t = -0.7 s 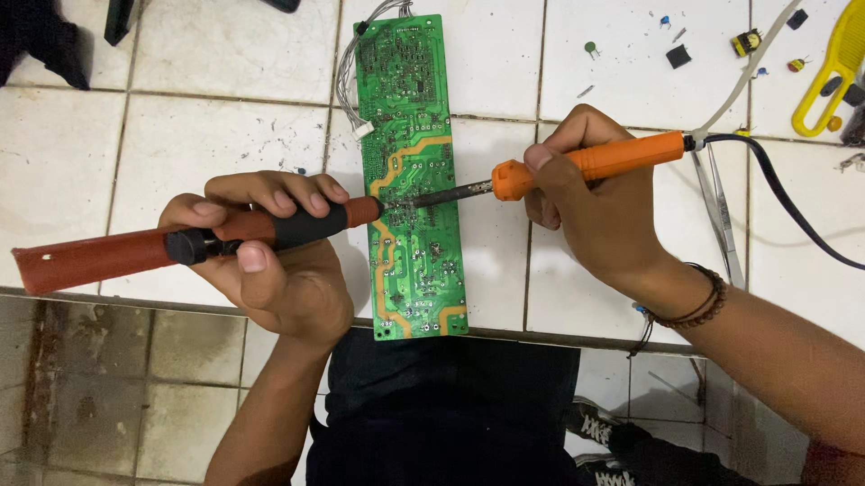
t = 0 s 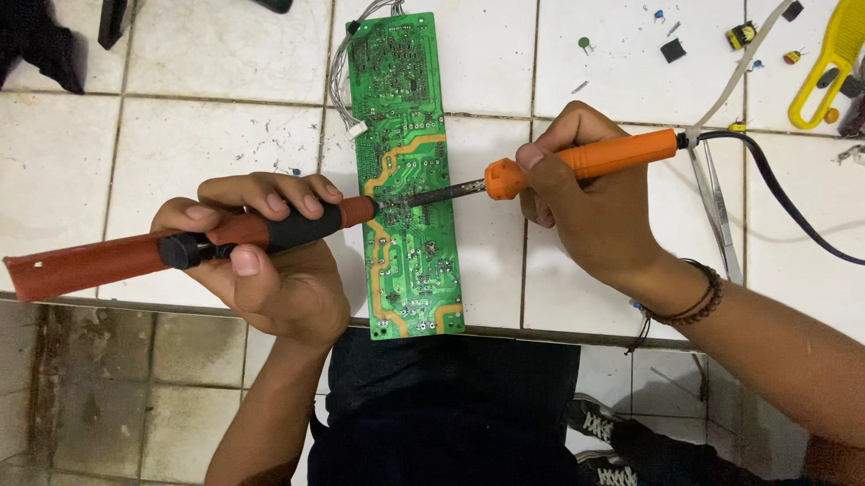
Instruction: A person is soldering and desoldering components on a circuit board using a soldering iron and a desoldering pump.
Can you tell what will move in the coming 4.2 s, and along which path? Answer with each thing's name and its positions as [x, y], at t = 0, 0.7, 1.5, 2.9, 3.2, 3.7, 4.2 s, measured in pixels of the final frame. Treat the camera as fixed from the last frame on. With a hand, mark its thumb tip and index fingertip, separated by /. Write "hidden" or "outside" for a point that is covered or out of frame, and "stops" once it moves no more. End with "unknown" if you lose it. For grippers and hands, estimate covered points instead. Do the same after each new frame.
red and black desoldering pump: [203, 243] [213, 242] outside outside outside outside outside
orange soldering iron: [554, 167] [553, 169] [661, 75] [581, 112] [591, 101] [591, 97] [644, 47]
left hand: [249, 245]/[214, 222] [261, 243]/[226, 221] outside outside outside outside outside
right hand: [525, 151]/[550, 172] [528, 155]/[544, 174] [655, 45]/[670, 73] [578, 85]/[591, 114] [588, 69]/[602, 107] [588, 67]/[603, 107] outside/[663, 51]

